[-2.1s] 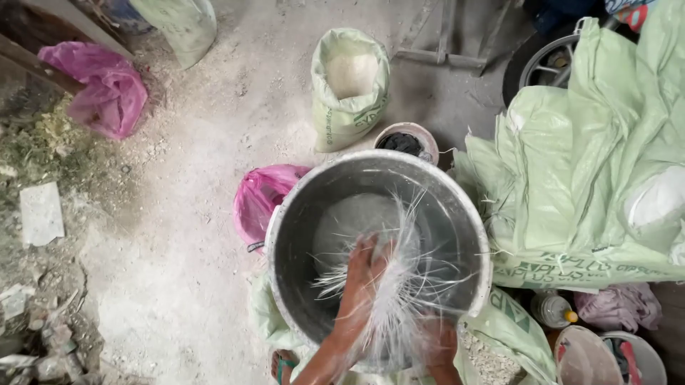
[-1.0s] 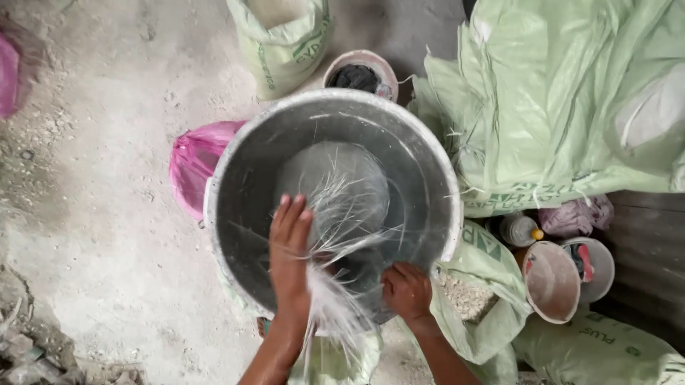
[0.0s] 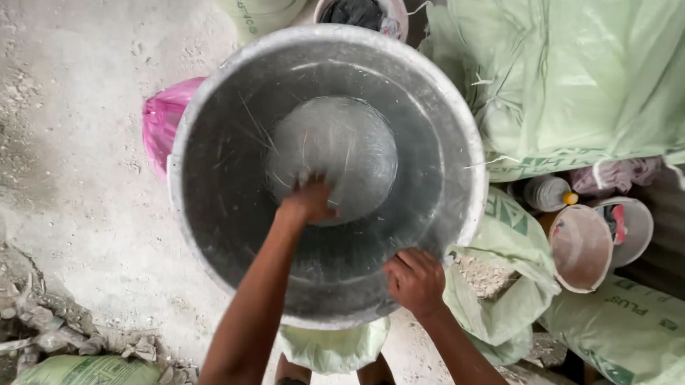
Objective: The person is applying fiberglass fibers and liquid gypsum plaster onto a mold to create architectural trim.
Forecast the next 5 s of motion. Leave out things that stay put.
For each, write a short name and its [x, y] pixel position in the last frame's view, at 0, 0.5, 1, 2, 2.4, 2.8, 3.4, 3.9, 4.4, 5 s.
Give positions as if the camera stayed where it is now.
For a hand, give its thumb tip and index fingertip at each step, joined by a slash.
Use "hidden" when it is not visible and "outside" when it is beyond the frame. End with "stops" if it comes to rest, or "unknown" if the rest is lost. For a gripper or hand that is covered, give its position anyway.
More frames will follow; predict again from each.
bundle of white fiberglass strands: [330, 166] [336, 159] [349, 154] [312, 253] outside outside hidden hidden hidden hidden
left hand: [328, 197]/[322, 161] [342, 186]/[326, 154] [320, 152]/[328, 141] [327, 217]/[342, 195] outside unknown
right hand: [397, 261]/[394, 268] [394, 269]/[393, 270] [403, 265]/[399, 265] [297, 327]/[290, 197] outside/[419, 291] [457, 320]/[491, 281] unknown

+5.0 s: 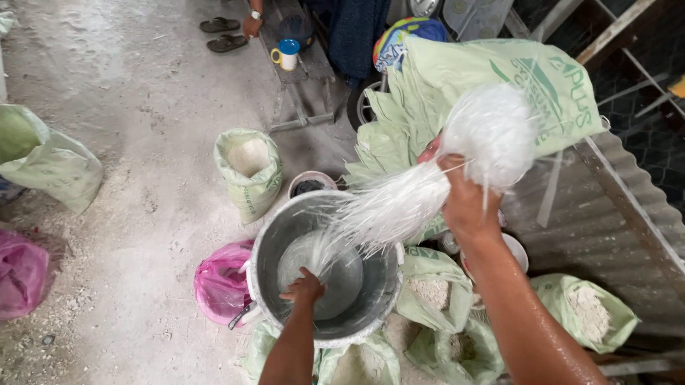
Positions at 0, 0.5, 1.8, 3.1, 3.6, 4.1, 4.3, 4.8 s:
bundle of white fiberglass strands: [444, 171] [430, 345] outside outside outside hidden outside hidden
left hand: [321, 280]/[303, 266] outside/[438, 323] outside outside outside outside outside outside
right hand: [441, 162]/[436, 153] [433, 331]/[448, 300] outside outside unknown

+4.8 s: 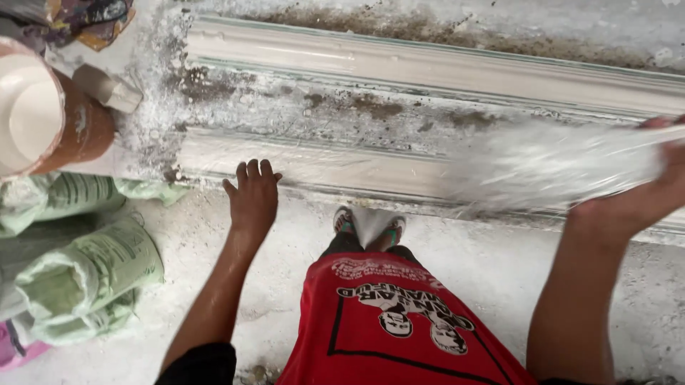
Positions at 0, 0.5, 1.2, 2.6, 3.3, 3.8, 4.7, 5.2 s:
bundle of white fiberglass strands: [583, 163] [612, 172] outside outside outside outside outside outside
left hand: [278, 178]/[271, 168] [330, 191]/[335, 185] [384, 193]/[371, 178] [560, 208]/[548, 190] [620, 236]/[609, 225] [637, 217]/[613, 191] outside outside
right hand: [662, 150]/[657, 137] outside outside outside outside outside outside outside

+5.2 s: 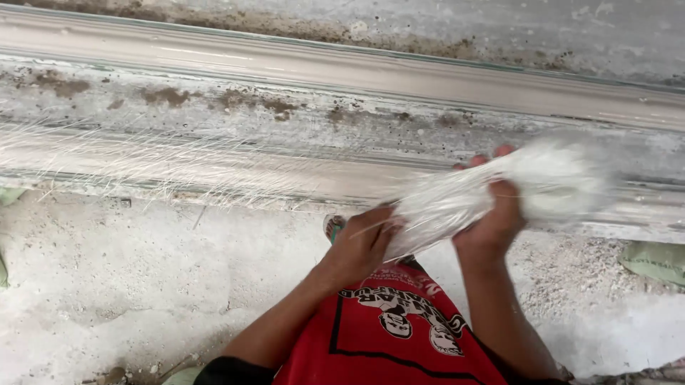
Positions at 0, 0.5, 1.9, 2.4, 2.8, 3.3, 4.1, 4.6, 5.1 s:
bundle of white fiberglass strands: [498, 190] [546, 200] outside outside outside outside outside outside outside
left hand: [385, 221]/[389, 200] [384, 209]/[377, 195] [548, 238]/[554, 225] [582, 240]/[575, 223] [514, 204]/[504, 191] [560, 207]/[552, 202] [638, 217]/[634, 206] [632, 214]/[623, 205] [662, 221]/[654, 215]
right hand: [510, 175]/[536, 148] [562, 184]/[588, 157] outside outside outside outside outside outside outside

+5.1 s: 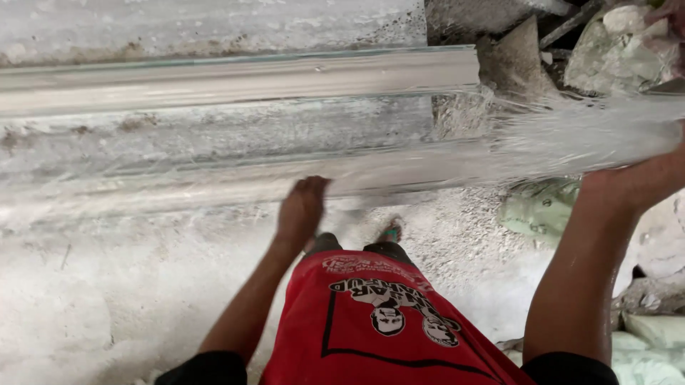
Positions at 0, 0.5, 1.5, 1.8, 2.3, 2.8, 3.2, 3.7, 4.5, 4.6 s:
bundle of white fiberglass strands: [599, 134] [634, 128] [607, 159] outside outside outside [606, 159] [619, 106] [264, 146] [242, 145]
left hand: [320, 193]/[322, 187] [395, 191]/[396, 190] [499, 186]/[494, 172] [467, 162]/[458, 166] [517, 177]/[515, 178] [434, 166]/[420, 167] [509, 175]/[496, 160] [330, 175]/[329, 174] [42, 180]/[47, 175] [25, 182]/[30, 178]
right hand: [611, 138]/[611, 109] [684, 115]/[668, 92] [643, 144]/[640, 117] outside outside outside [621, 152]/[623, 131] outside/[675, 77] [260, 122]/[267, 87] [235, 124]/[238, 92]

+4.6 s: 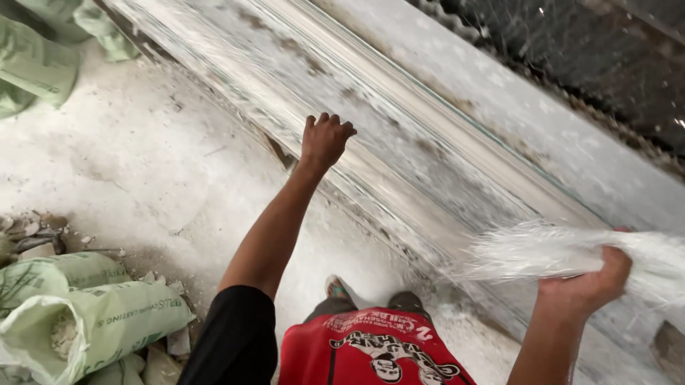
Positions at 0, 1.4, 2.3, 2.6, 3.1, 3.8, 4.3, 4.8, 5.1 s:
bundle of white fiberglass strands: [578, 255] outside outside outside outside outside outside outside outside
left hand: [347, 129]/[346, 127] [18, 4]/[57, 33] outside outside outside outside outside outside outside
right hand: [610, 247]/[617, 225] outside outside outside outside outside outside outside outside

